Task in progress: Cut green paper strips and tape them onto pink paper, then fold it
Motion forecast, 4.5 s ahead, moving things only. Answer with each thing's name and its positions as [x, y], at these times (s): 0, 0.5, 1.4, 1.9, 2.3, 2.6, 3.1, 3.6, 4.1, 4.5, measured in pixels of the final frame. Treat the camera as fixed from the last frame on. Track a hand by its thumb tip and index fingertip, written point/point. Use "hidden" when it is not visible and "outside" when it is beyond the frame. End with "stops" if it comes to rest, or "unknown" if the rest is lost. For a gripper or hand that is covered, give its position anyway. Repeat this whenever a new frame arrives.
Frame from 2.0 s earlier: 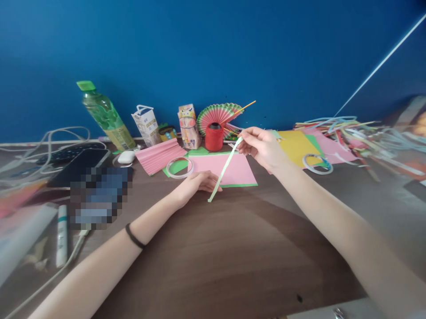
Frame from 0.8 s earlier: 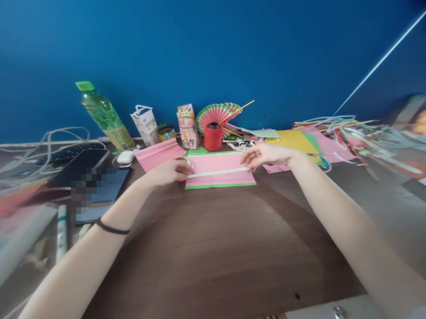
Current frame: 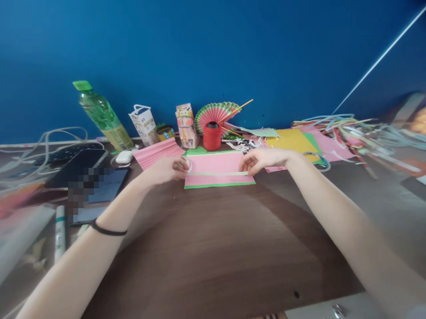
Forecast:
light green paper strip: [216, 174] [217, 180] [218, 184] [217, 187] stops
left hand: [189, 177]/[188, 172] [190, 183]/[187, 186] [192, 189]/[193, 189] [191, 193]/[185, 195] [192, 195]/[185, 199] stops
right hand: [249, 177]/[241, 174] [242, 179]/[248, 178] [243, 182]/[248, 181] [244, 184]/[249, 183] [247, 186]/[251, 184] stops

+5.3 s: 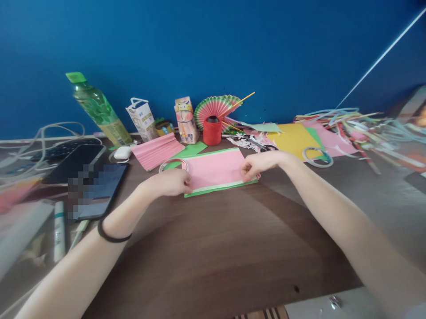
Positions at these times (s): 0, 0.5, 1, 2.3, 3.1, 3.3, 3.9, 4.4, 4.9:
light green paper strip: [218, 185] [218, 185] [218, 185] [218, 185] [219, 185] [219, 185] [219, 185] [222, 185] [228, 185]
left hand: [190, 192]/[185, 194] [190, 191]/[184, 194] [189, 191]/[182, 193] [185, 176]/[183, 184] [204, 186]/[202, 189] [204, 186]/[203, 190] [204, 182]/[205, 189] [219, 198]/[227, 177] unknown

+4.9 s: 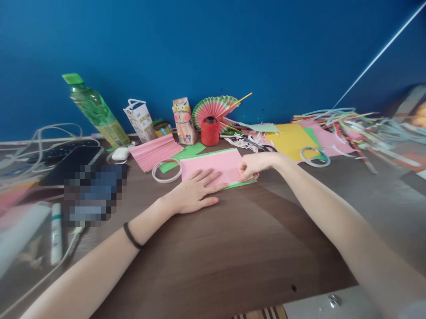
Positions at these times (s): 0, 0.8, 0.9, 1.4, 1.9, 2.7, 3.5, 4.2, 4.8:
right hand: [243, 183]/[248, 178] [243, 183]/[249, 179] [242, 185]/[249, 179] [240, 188]/[253, 178] [243, 187]/[254, 179] [255, 173]/[260, 173] [245, 185]/[255, 175] [226, 184]/[243, 178] [253, 181]/[260, 172]

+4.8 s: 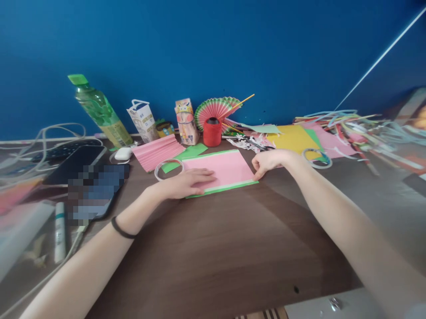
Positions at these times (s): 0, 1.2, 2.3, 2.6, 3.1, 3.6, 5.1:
light green paper strip: [222, 186] [218, 187] [249, 176] [248, 175] [248, 175] [248, 174] hidden
left hand: [207, 192]/[218, 180] [180, 190]/[206, 179] [203, 173]/[203, 176] [205, 172]/[202, 180] [205, 176]/[204, 181] [205, 175]/[202, 180] [192, 187]/[186, 193]
right hand: [256, 182]/[262, 173] [220, 187]/[223, 183] [209, 179]/[213, 185] [207, 180]/[214, 187] [209, 181]/[213, 187] [209, 181]/[212, 186] [241, 183]/[245, 180]

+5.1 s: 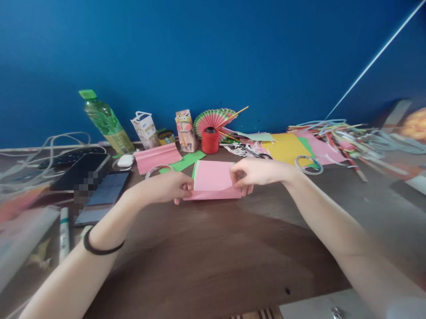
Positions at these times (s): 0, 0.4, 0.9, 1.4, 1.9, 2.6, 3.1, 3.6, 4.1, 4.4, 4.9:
light green paper strip: hidden hidden [233, 128] [226, 158] stops
pink paper sheet with green edges: [214, 179] [214, 151] [209, 134] [209, 165] stops
left hand: [190, 193]/[185, 199] [183, 153]/[182, 156] [178, 153]/[182, 157] [191, 185]/[190, 191] [194, 188]/[189, 195] [194, 191]/[189, 195] [194, 192]/[188, 194] [195, 193]/[189, 195] [196, 193]/[189, 194] [194, 192]/[202, 189] [192, 196]/[210, 194]
right hand: [236, 189]/[240, 187] [241, 140]/[241, 141] [244, 148]/[242, 152] [236, 183]/[238, 186] [230, 186]/[234, 187] [230, 190]/[235, 188] [229, 191]/[235, 188] [230, 192]/[234, 189] [229, 192]/[235, 188] [228, 191]/[231, 186] [224, 193]/[218, 194]

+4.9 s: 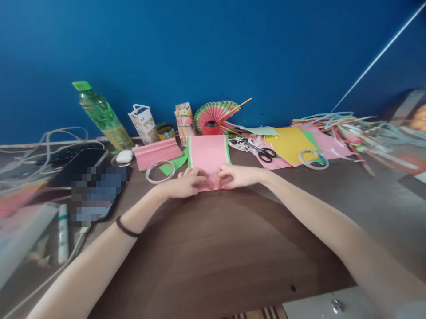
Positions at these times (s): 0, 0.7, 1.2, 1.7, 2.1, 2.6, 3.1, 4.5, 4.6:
left hand: [193, 192]/[211, 189] [198, 190]/[206, 192] [194, 189]/[202, 194] [192, 189]/[199, 195] [189, 188]/[197, 194] [190, 188]/[197, 194] [191, 188]/[192, 194] [191, 191]/[189, 192] [187, 189]/[188, 193]
right hand: [226, 189]/[220, 190] [226, 184]/[224, 190] [235, 183]/[234, 191] [237, 183]/[235, 190] [238, 182]/[234, 190] [242, 183]/[239, 187] stops

